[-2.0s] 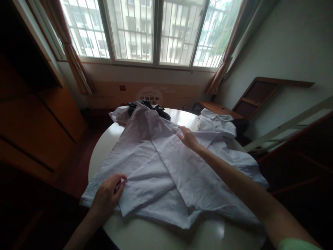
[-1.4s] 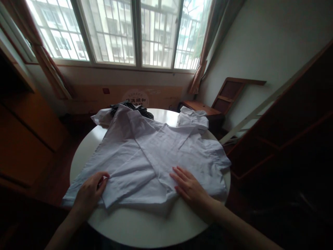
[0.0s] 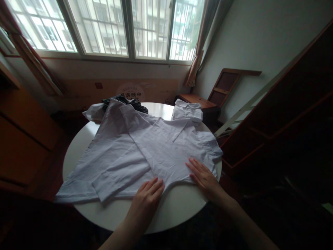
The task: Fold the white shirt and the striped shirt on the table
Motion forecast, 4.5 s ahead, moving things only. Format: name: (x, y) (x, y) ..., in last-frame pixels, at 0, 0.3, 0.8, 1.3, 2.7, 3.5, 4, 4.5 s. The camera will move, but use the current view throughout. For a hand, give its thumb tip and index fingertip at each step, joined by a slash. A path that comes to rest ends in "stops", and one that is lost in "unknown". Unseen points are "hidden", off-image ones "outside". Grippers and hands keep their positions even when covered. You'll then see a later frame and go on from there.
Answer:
left hand: (159, 193)/(167, 188) (154, 194)/(165, 185) (103, 193)/(118, 181) (105, 188)/(111, 180) unknown
right hand: (190, 175)/(185, 164) (194, 177)/(189, 166) (190, 183)/(180, 175) (175, 188)/(163, 173) (190, 153)/(194, 156) (203, 149)/(203, 151) (216, 164)/(219, 165) (221, 164)/(219, 165)

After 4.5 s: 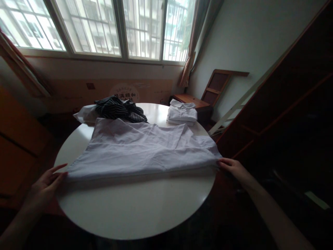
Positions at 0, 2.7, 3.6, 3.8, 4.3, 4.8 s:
right hand: (216, 162)/(214, 162) (211, 158)/(211, 164) (199, 150)/(201, 152) (200, 148)/(202, 151) (194, 148)/(194, 145) (157, 159)/(150, 153)

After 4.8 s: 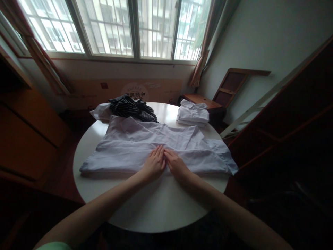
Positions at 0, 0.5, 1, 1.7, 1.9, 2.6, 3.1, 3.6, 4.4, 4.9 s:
white long-sleeved shirt: (158, 148) (158, 150) (157, 150) (157, 150) (157, 151) (157, 153) (157, 154) (156, 152) (155, 154) (157, 157)
left hand: (165, 160)/(165, 150) (147, 157)/(146, 147) (119, 151)/(117, 143) (111, 150)/(108, 142) (111, 150)/(108, 142) (108, 153)/(106, 145) (155, 153)/(154, 142) (155, 152)/(154, 143) (145, 143)/(147, 130) (125, 142)/(127, 141)
right hand: (166, 159)/(160, 152) (166, 163)/(167, 150) (185, 160)/(186, 149) (199, 159)/(201, 149) (199, 159)/(201, 148) (201, 160)/(201, 149) (201, 160)/(201, 150) (172, 132)/(172, 129) (167, 136)/(164, 136) (185, 149)/(181, 148)

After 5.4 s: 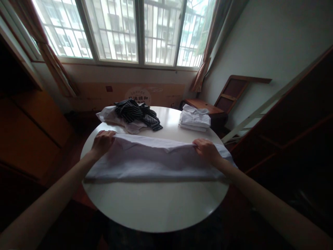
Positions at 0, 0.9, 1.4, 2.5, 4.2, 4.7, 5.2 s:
left hand: (114, 138)/(116, 135) (96, 176)/(104, 175) (104, 144)/(101, 146) unknown
right hand: (196, 146)/(194, 147) (215, 172)/(209, 170) (216, 147)/(217, 151) (212, 146)/(211, 149) (220, 166)/(219, 167) (197, 173)/(195, 170) (177, 175)/(176, 178)

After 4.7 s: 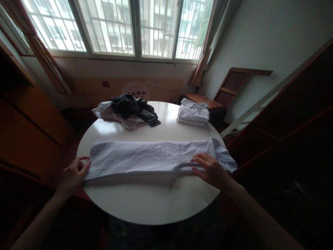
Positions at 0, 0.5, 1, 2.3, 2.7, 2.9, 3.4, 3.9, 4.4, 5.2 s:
left hand: (91, 163)/(89, 160) (82, 165)/(81, 163) (85, 161)/(82, 163) (155, 153)/(152, 143) (136, 151)/(135, 143) (121, 150)/(119, 142) (110, 148)/(106, 141) stops
right hand: (194, 167)/(192, 164) (175, 169)/(174, 172) (175, 168)/(173, 171) (158, 155)/(157, 145) (179, 153)/(180, 143) (189, 151)/(190, 143) (198, 146)/(199, 139) (207, 142)/(206, 141) (211, 140)/(214, 142) (151, 160)/(151, 146)

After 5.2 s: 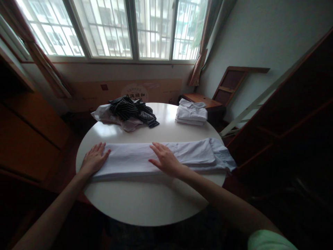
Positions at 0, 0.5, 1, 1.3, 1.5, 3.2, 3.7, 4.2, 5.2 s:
white long-sleeved shirt: (155, 158) (157, 158) (157, 158) (157, 158) (157, 157) (158, 157) (157, 157) (163, 157) (172, 157)
left hand: (109, 151)/(104, 144) (102, 151)/(93, 145) unknown
right hand: (149, 161)/(149, 147) (145, 166)/(145, 153) (113, 163)/(120, 147) (111, 164)/(119, 147) (112, 164)/(113, 151) (113, 161)/(112, 150) (122, 161)/(126, 148) (132, 159)/(134, 149) (163, 150)/(160, 147)

